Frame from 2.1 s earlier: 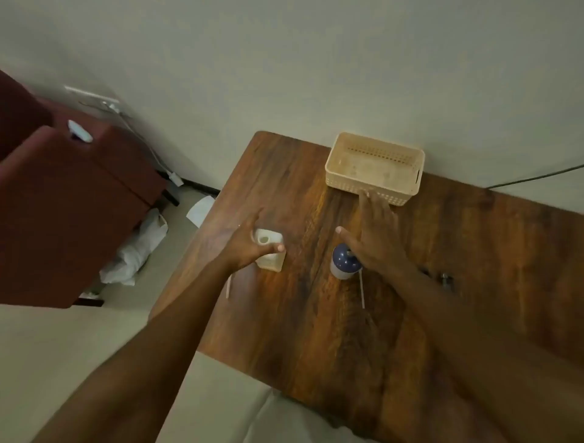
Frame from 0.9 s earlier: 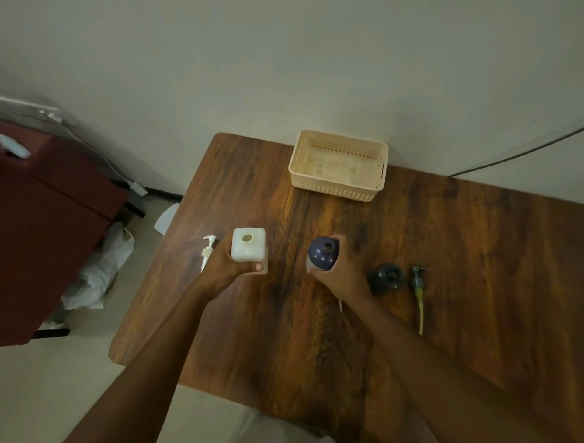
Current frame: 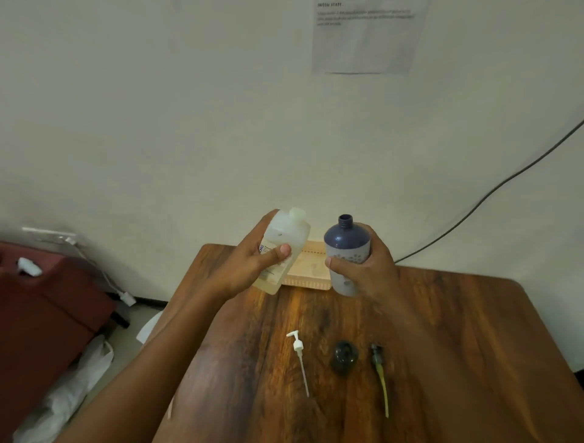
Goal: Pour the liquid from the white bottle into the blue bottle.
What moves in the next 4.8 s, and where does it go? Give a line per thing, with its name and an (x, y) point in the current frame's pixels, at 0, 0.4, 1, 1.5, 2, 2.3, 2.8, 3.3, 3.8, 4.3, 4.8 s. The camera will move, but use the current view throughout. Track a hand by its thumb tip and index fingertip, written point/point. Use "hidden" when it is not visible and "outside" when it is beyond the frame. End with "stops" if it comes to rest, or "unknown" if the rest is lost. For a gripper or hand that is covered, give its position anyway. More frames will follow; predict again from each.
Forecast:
white square bottle: (281, 250) (300, 238) (310, 238) (318, 219) (330, 198) (333, 196) (336, 193) (339, 192) (342, 187) stops
blue bottle with pale label: (347, 255) (363, 253) (373, 258) (384, 254) (397, 246) (401, 244) (405, 244) (407, 242) (410, 240) stops
left hand: (290, 246)/(289, 217) (315, 239)/(312, 201) (326, 243)/(327, 204) (334, 230)/(345, 184) (347, 212)/(362, 166) (351, 210)/(367, 167) (356, 209)/(372, 164) (360, 208)/(375, 165) (363, 203)/(379, 158) stops
right hand: (325, 261)/(342, 227) (341, 264)/(356, 224) (350, 267)/(365, 224) (359, 263)/(380, 218) (371, 252)/(394, 211) (372, 250)/(397, 209) (375, 248)/(402, 207) (377, 245)/(405, 205) (381, 243)/(408, 202) stops

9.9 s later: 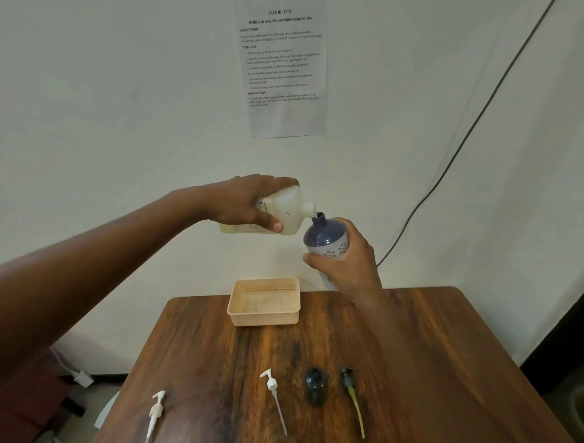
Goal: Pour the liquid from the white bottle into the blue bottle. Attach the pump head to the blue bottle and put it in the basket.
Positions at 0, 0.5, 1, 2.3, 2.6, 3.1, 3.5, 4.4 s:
white square bottle: (268, 211) (269, 209) (269, 209) (235, 239) (211, 280) (195, 325) (193, 335) (198, 358)
blue bottle with pale label: (328, 250) (327, 249) (327, 248) (302, 247) (279, 266) (255, 299) (242, 333) (243, 354)
left hand: (286, 228)/(297, 190) (287, 229)/(298, 187) (283, 226)/(296, 186) (247, 237)/(245, 209) (217, 280)/(214, 252) (202, 327)/(195, 303) (198, 337)/(191, 309) (196, 366)/(192, 343)
right hand: (303, 255)/(327, 221) (304, 254)/(327, 222) (303, 255)/(327, 222) (277, 247)/(303, 218) (254, 271)/(278, 239) (232, 310)/(253, 274) (222, 345)/(240, 311) (227, 370)/(242, 336)

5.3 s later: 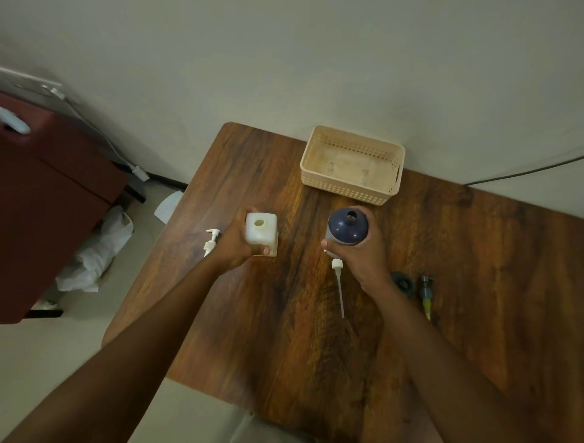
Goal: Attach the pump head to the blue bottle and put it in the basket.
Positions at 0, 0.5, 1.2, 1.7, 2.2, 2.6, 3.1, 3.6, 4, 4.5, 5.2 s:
blue bottle with pale label: (347, 230) (417, 226) (441, 235) (509, 172) (564, 167) (580, 168) outside outside outside outside outside
white pump head with tube: (338, 271) (338, 271) (348, 255) (489, 101) hidden hidden hidden hidden hidden hidden hidden
left hand: (265, 254)/(256, 217) (352, 212)/(332, 168) (356, 240)/(349, 227) (457, 86)/(452, 40) unknown
right hand: (322, 244)/(349, 209) (389, 231)/(427, 200) (415, 237)/(447, 211) (466, 173)/(531, 124) (505, 163)/outside (521, 161)/outside outside outside outside outside outside

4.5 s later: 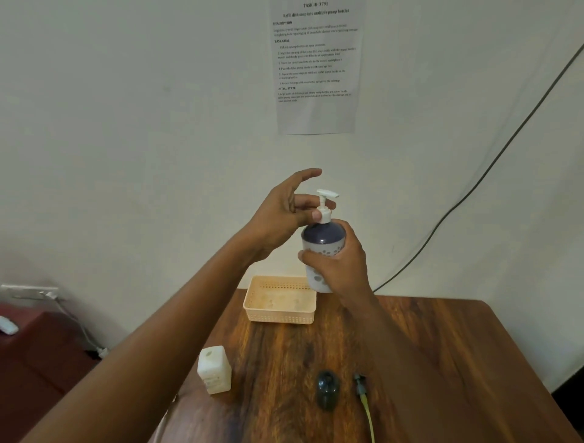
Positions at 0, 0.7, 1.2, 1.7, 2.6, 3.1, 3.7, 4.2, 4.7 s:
blue bottle with pale label: (323, 255) (319, 246) (318, 245) (318, 244) (287, 249) (272, 257) (263, 280) (259, 286) (259, 285)
white pump head with tube: (325, 209) (315, 197) (314, 197) (314, 195) (282, 207) (268, 232) (261, 265) (257, 274) (258, 272)
left hand: (322, 212)/(319, 174) (329, 208)/(301, 163) (332, 209)/(304, 161) (330, 206)/(301, 161) (293, 216)/(273, 181) (239, 250)/(227, 229) (242, 285)/(232, 266) (240, 295)/(228, 277) (235, 301)/(220, 285)
right hand: (300, 250)/(327, 221) (294, 241)/(323, 214) (292, 241)/(319, 212) (292, 240)/(317, 210) (266, 249)/(283, 221) (259, 261)/(270, 237) (256, 286)/(261, 267) (255, 294)/(259, 275) (250, 296)/(263, 273)

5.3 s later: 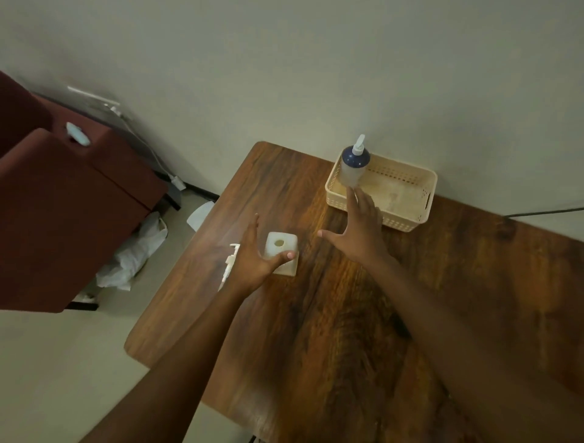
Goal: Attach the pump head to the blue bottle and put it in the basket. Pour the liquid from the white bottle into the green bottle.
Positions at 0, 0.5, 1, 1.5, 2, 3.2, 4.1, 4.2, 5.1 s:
white square bottle: (282, 253) (281, 253) (303, 260) (346, 274) (358, 272) outside outside outside outside
dark green bottle: (413, 322) (413, 322) (413, 322) (413, 322) (423, 318) outside outside outside outside
left hand: (295, 251)/(258, 214) (286, 271)/(279, 239) (307, 282)/(308, 251) (346, 300)/(347, 264) (366, 299)/(363, 256) outside unknown
right hand: (317, 229)/(350, 186) (342, 250)/(378, 203) (418, 287)/(467, 248) (395, 339)/(438, 297) (404, 331)/(432, 308) outside outside outside outside

